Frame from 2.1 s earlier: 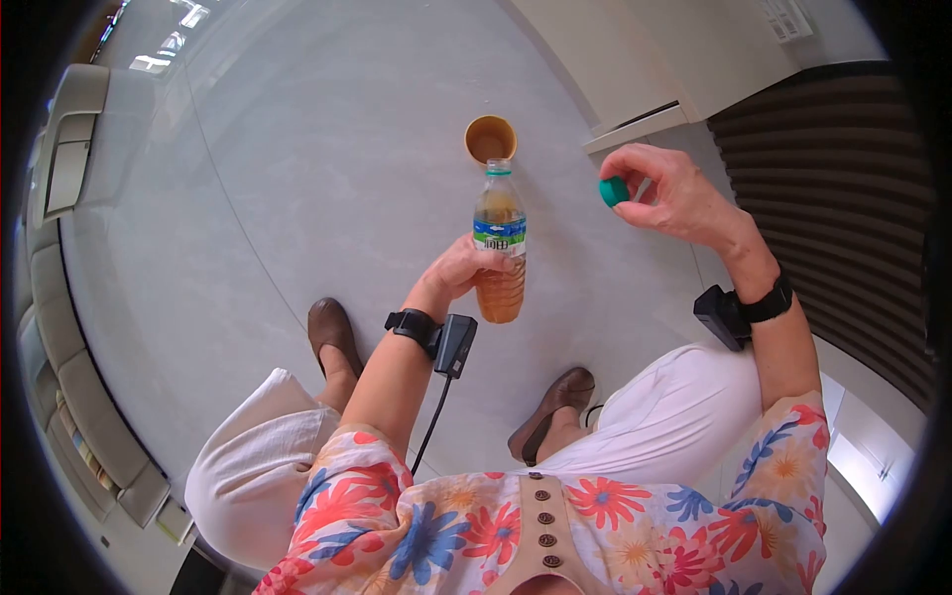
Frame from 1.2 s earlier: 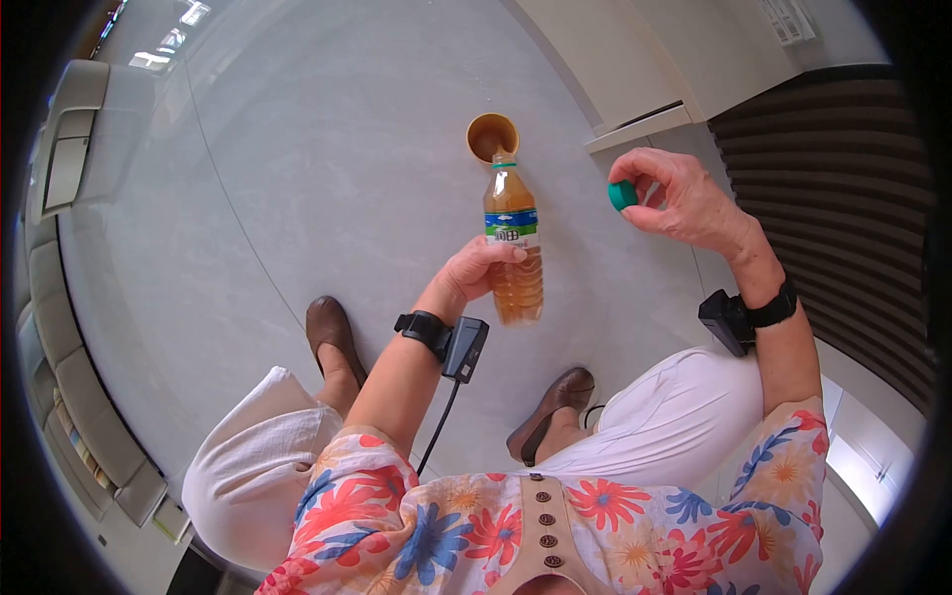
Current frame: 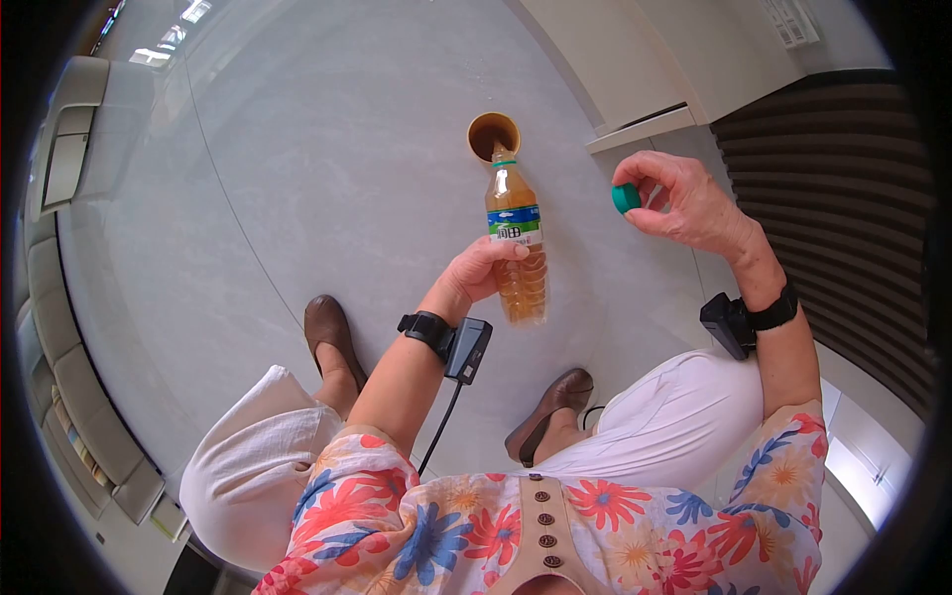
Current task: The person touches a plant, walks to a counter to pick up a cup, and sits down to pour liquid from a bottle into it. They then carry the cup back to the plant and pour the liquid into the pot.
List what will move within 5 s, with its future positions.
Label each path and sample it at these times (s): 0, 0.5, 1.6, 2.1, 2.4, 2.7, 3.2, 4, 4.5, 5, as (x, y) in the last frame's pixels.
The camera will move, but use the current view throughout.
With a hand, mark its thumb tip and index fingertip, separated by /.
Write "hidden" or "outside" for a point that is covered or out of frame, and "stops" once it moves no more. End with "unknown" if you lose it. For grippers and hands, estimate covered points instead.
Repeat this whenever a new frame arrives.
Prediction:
plastic bottle of amber liquid: (516, 237) (514, 234) (514, 233) (566, 219) (603, 223) (631, 226) (548, 249) (530, 225) (529, 222) (570, 230)
green bottle cap: hidden hidden (631, 199) (656, 189) (678, 204) (705, 223) (644, 191) (632, 192) (636, 193) (637, 185)
left hand: (525, 250)/(537, 237) (524, 250)/(536, 236) (528, 251)/(536, 234) (578, 263)/(570, 216) (605, 258)/(598, 198) (631, 263)/(626, 197) (561, 279)/(563, 253) (542, 238)/(554, 227) (545, 239)/(556, 224) (576, 268)/(573, 229)

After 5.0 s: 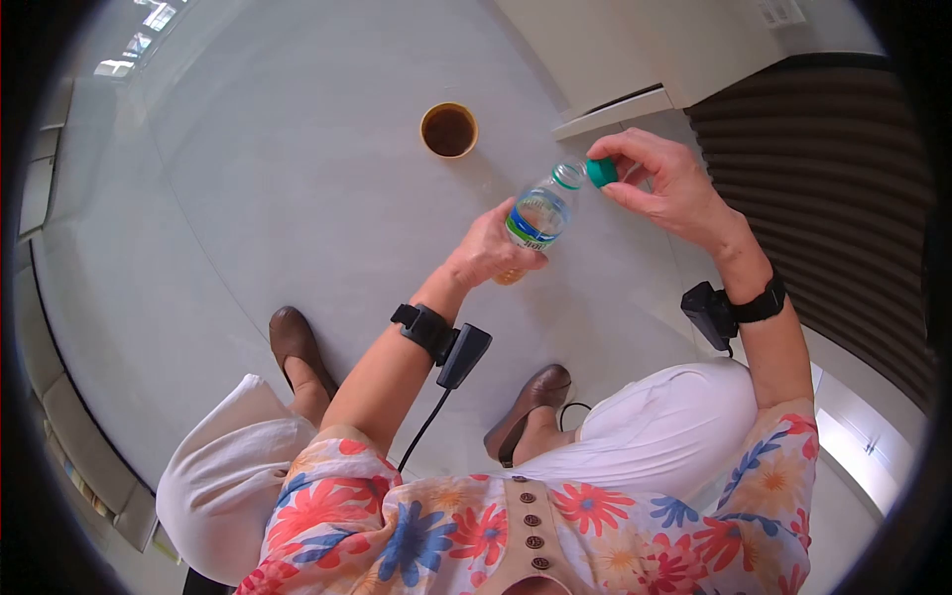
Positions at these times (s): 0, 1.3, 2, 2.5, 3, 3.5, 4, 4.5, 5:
plastic bottle of amber liquid: (537, 219) (629, 176) (644, 152) (651, 161) (645, 154) (645, 154) hidden hidden hidden
green bottle cap: (601, 171) (713, 162) (711, 144) (733, 141) (788, 66) stops
paper cup: (448, 131) (448, 131) (446, 135) (460, 129) (486, 64) outside outside outside outside
clear water bottle: hidden hidden hidden outside outside outside outside (812, 11) outside
left hand: (543, 258)/(539, 218) (535, 218)/(500, 181) (475, 155)/(443, 114) (476, 145)/(455, 113) (510, 98)/(480, 56) (639, 18)/outside (639, 16)/outside outside (634, 48)/outside
right hand: (612, 188)/(601, 159) (672, 171)/(687, 173) (688, 157)/(704, 140) (691, 167)/(706, 140) (741, 161)/(747, 140) (810, 101)/(803, 95) outside (842, 51)/(845, 40) (865, 103)/(867, 64)

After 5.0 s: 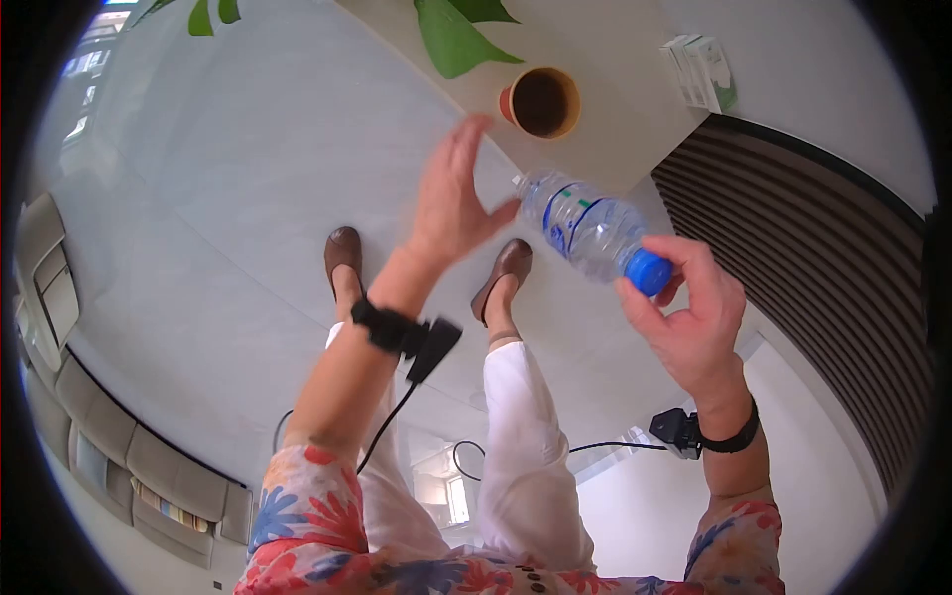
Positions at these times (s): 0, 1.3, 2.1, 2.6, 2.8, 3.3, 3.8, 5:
clear water bottle: (583, 226) (487, 277) (496, 241) (519, 183) (513, 188) (517, 197) (516, 201) (518, 214)
blue bottle cap: (647, 272) (505, 305) (544, 290) (573, 316) (569, 323) (572, 330) (572, 328) (618, 285)
left hand: (510, 190)/(484, 112) (478, 305)/(488, 241) (484, 282)/(489, 212) (510, 228)/(506, 170) (507, 238)/(500, 190) (516, 251)/(509, 201) (516, 254)/(512, 213) (514, 266)/(508, 208)
right hand: (621, 281)/(652, 249) (535, 309)/(568, 291) (578, 285)/(572, 233) (570, 329)/(575, 286) (563, 336)/(572, 293) (560, 341)/(579, 308) (561, 341)/(577, 307) (608, 300)/(623, 256)

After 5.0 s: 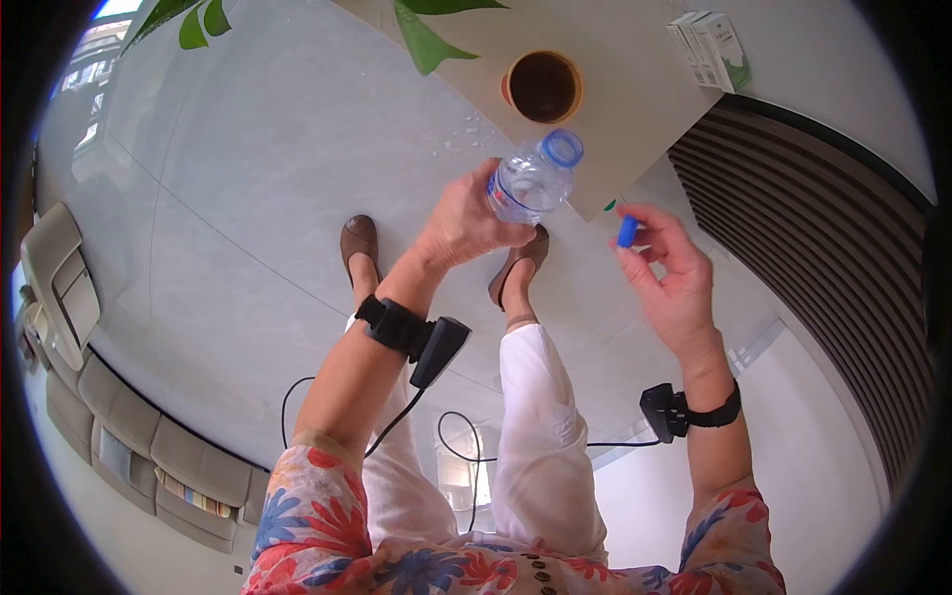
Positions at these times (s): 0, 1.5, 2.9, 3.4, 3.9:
paper cup: (541, 88) (541, 88) (381, 141) (117, 133) hidden
clear water bottle: (527, 186) (633, 132) (646, 129) stops
blue bottle cap: (628, 231) (695, 159) stops
left hand: (529, 232)/(517, 181) (552, 200)/(511, 128) (397, 178)/(339, 88) (116, 182)/(102, 89) unknown
right hand: (620, 252)/(628, 210) (678, 161)/(699, 160) (508, 428)/(516, 405) (442, 428)/(449, 410) (412, 416)/(420, 399)

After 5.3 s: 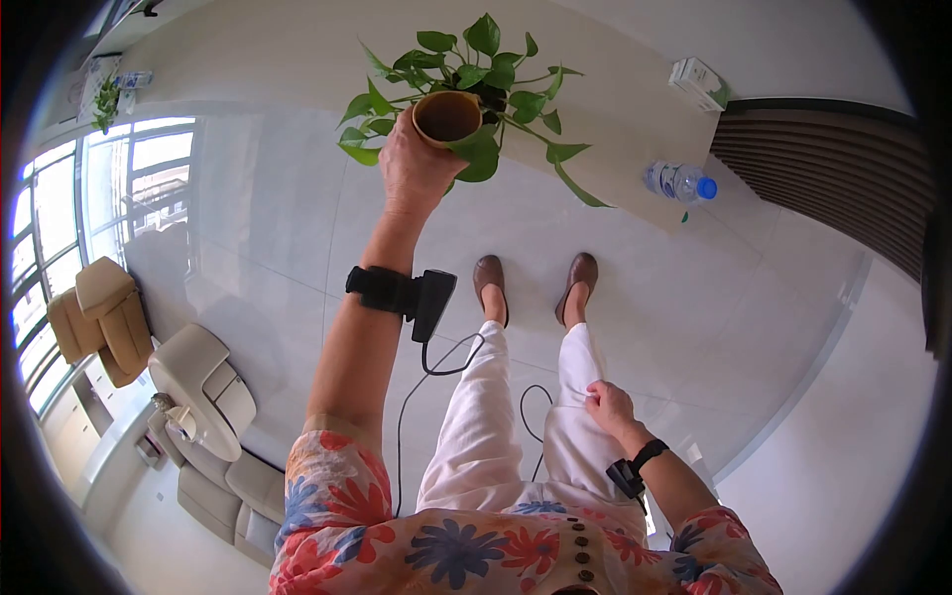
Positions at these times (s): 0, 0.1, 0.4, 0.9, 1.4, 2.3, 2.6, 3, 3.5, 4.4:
paper cup: (448, 119) (447, 119) (445, 116) (447, 115) (426, 113) (174, 314) (131, 264) (101, 244) (88, 181) (100, 125)
left hand: (477, 144)/(435, 108) (478, 144)/(435, 108) (476, 147)/(433, 106) (476, 143)/(435, 107) (466, 138)/(416, 102) (183, 321)/(165, 300) (134, 264)/(128, 255) (102, 241)/(99, 240) (89, 178)/(87, 177) (99, 125)/(99, 122)

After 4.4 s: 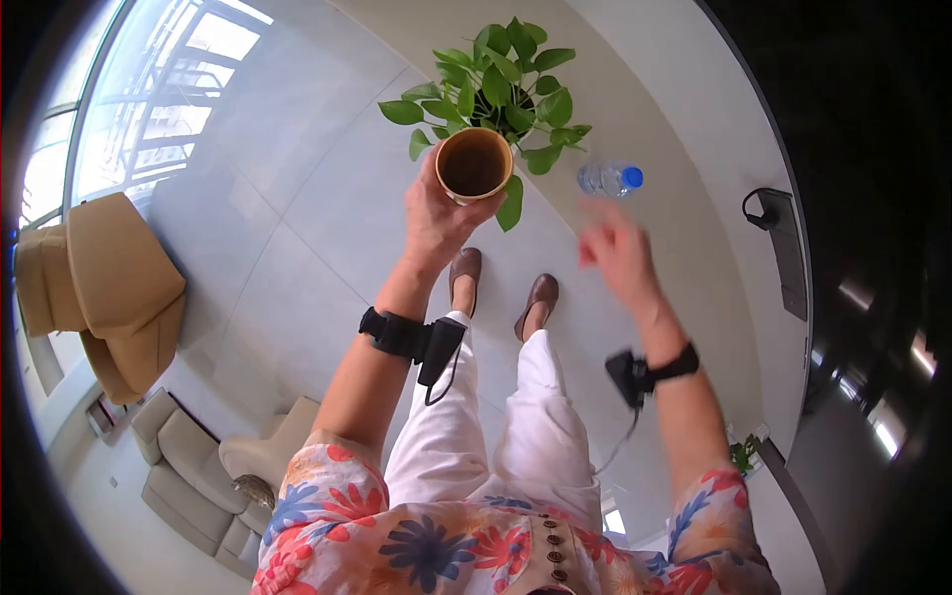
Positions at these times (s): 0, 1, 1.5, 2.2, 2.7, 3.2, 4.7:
paper cup: (473, 165) (498, 131) (499, 128) (504, 128) (505, 122) (482, 131) (392, 319)
left hand: (502, 193)/(468, 145) (521, 160)/(487, 120) (515, 155)/(485, 121) (520, 155)/(483, 119) (521, 148)/(485, 115) (511, 162)/(477, 110) (431, 345)/(397, 302)
right hand: (588, 225)/(578, 207) (550, 163)/(540, 148) (545, 161)/(537, 144) (547, 162)/(538, 144) (551, 160)/(540, 142) (549, 157)/(536, 136) (536, 457)/(533, 444)

